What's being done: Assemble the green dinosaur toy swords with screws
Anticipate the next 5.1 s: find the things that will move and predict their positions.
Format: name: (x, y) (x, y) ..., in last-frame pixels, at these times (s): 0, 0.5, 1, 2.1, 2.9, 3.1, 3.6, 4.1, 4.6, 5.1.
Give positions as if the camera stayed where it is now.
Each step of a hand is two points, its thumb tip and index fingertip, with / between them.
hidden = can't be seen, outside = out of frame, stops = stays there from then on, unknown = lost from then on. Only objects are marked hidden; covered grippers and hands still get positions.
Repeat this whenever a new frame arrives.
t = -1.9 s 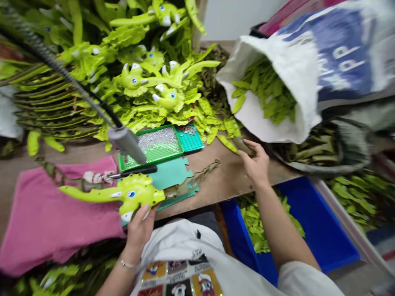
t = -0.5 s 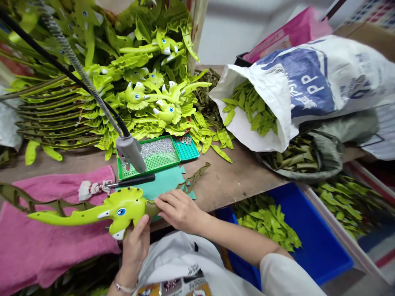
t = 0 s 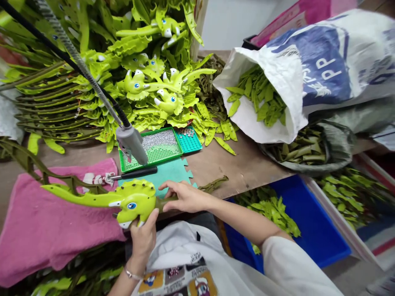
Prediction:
green dinosaur toy with olive frame: (138, 203) (134, 198) (129, 197) (126, 203) (124, 201) (122, 202) (121, 200) (121, 198) (119, 203) (119, 202)
olive grip cover: (163, 203) (153, 199) (172, 192) (170, 197) (168, 195) (167, 195) (160, 197) (157, 201) (154, 205) (152, 207)
lime green lower shell piece: (225, 146) (225, 146) (226, 146) (183, 187) (179, 186) (181, 184) (181, 187) (178, 194) hidden hidden
lime green upper shell piece: (210, 136) (210, 136) (210, 136) (210, 136) (210, 136) (210, 136) (210, 136) (216, 140) (174, 196) (173, 197)
right hand: (160, 212)/(156, 190) (157, 199)/(156, 192) (227, 150)/(229, 147) (181, 195)/(183, 184) (177, 186)/(181, 177) (179, 186)/(179, 182) (210, 147)/(202, 146) (215, 150)/(205, 148) (184, 189)/(181, 183) (185, 193)/(175, 189)

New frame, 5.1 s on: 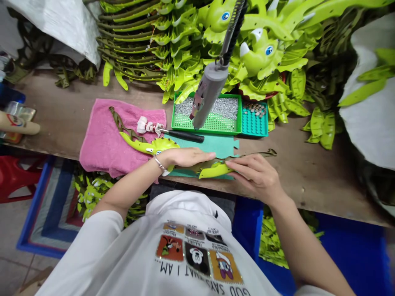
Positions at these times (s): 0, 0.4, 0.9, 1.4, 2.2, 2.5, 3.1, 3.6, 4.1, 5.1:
green dinosaur toy with olive frame: (164, 150) (165, 150) (166, 150) (167, 148) (168, 149) (168, 150) (166, 144) (171, 134) (168, 133) (166, 133)
lime green upper shell piece: (215, 170) (216, 166) (219, 169) (224, 163) (222, 164) (221, 164) (224, 159) (226, 152) (218, 150) (235, 152)
left hand: (217, 156)/(204, 170) (217, 159)/(202, 170) (209, 173)/(203, 173) (212, 169)/(205, 168) (212, 170)/(209, 166) (209, 170)/(209, 164) (202, 162)/(208, 157) (208, 154)/(210, 147) (211, 153)/(207, 146) (224, 156)/(222, 146)
right hand: (230, 172)/(224, 163) (229, 169)/(225, 161) (226, 173)/(226, 165) (242, 166)/(251, 161) (241, 157)/(248, 157) (239, 158)/(248, 157) (240, 152)/(242, 154) (223, 163)/(231, 144) (215, 155)/(210, 149) (232, 155)/(232, 151)

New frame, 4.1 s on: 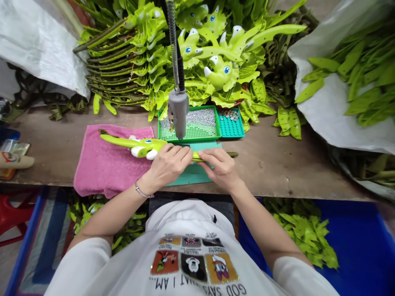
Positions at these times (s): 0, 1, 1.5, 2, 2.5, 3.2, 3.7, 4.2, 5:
green dinosaur toy with olive frame: (152, 147) (152, 147) (153, 147) (154, 147) (153, 145) (134, 148) (140, 164) (154, 169) (176, 163)
olive grip cover: hidden hidden hidden hidden hidden (152, 152) (161, 169) (180, 171) (206, 167)
lime green upper shell piece: (197, 155) (208, 155) (203, 154) (193, 152) (184, 153) (171, 154) (205, 164) (209, 167) (239, 160)
left hand: (194, 160)/(190, 154) (207, 160)/(204, 152) (196, 157)/(195, 149) (189, 154)/(192, 139) (188, 156)/(193, 137) (209, 161)/(204, 151) (190, 174)/(198, 159) (140, 170)/(146, 157) (197, 159)/(199, 148)
right hand: (199, 160)/(193, 156) (216, 158)/(215, 155) (216, 158)/(217, 155) (199, 160)/(193, 149) (189, 157)/(184, 151) (210, 159)/(208, 154) (210, 163)/(204, 159) (219, 164)/(206, 157) (205, 122)/(200, 123)

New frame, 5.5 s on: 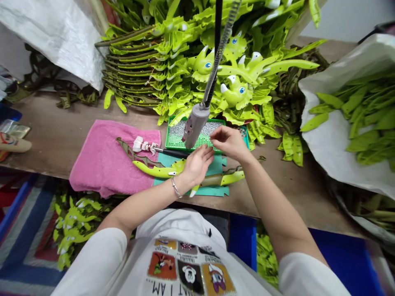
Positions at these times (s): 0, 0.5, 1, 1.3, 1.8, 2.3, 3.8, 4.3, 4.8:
bunch of small silver screws: (212, 141) (196, 176) (169, 191) (171, 190) (169, 197) (160, 193) (153, 198) (152, 196) hidden
left hand: (205, 146)/(209, 145) (194, 167)/(202, 163) (175, 184)/(176, 178) (176, 182)/(177, 176) (173, 187)/(173, 178) (162, 182)/(161, 177) (159, 186)/(158, 183) (157, 183)/(158, 183) (144, 176)/(139, 170)
right hand: (213, 142)/(210, 139) (204, 166)/(204, 164) (199, 172)/(201, 171) (195, 176)/(193, 175) (179, 187)/(176, 190) (177, 178)/(174, 181) (180, 194)/(174, 195) (162, 188)/(158, 190) (162, 171)/(160, 171)

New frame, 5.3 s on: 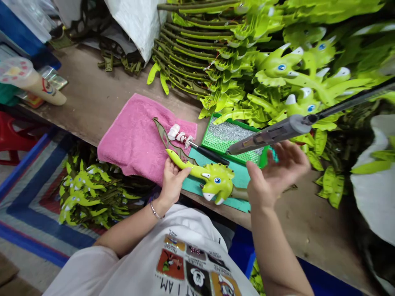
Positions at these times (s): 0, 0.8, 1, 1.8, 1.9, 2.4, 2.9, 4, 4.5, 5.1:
green dinosaur toy with olive frame: (220, 182) (220, 180) (220, 181) (212, 186) (211, 187) (211, 187) (215, 187) (217, 182) (214, 182) (220, 180)
lime green upper shell piece: hidden hidden hidden hidden (271, 196) (272, 198) (266, 198) (273, 199) (264, 200) (269, 200)
gray electric screwdriver: (270, 135) (254, 128) (251, 128) (227, 133) (213, 133) (181, 135) (252, 170) (281, 187) (257, 182) (329, 213)
right hand: (246, 160)/(273, 151) (225, 123)/(226, 121) (224, 124)/(225, 123) (185, 137)/(188, 130) (173, 141)/(175, 137) (150, 151)/(161, 150) (208, 164)/(211, 157) (227, 176)/(231, 169) (207, 175)/(216, 175) (265, 186)/(274, 182)

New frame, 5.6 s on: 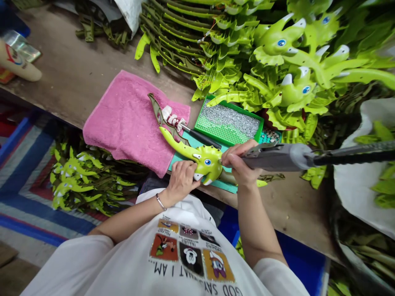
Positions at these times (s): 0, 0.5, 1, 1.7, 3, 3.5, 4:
green dinosaur toy with olive frame: (210, 163) (209, 161) (209, 159) (204, 157) (200, 156) (194, 155) (189, 151)
olive grip cover: (227, 177) hidden hidden (227, 167) (216, 168) (216, 169) (210, 164)
lime green upper shell piece: (260, 183) hidden hidden (251, 170) hidden (233, 173) (236, 168)
gray electric screwdriver: (272, 158) (280, 204) (246, 187) (313, 142) (281, 188) (337, 184) (309, 139)
left hand: (201, 175)/(198, 166) (202, 175)/(198, 165) (198, 173)/(197, 165) (214, 184)/(213, 156) (210, 171)/(214, 145) (200, 170)/(209, 143) (199, 170)/(202, 139)
right hand: (228, 155)/(235, 157) (223, 187)/(229, 176) (200, 178)/(208, 175) (284, 127)/(282, 131) (230, 173)/(239, 170) (263, 166)/(267, 158) (279, 126)/(280, 127)

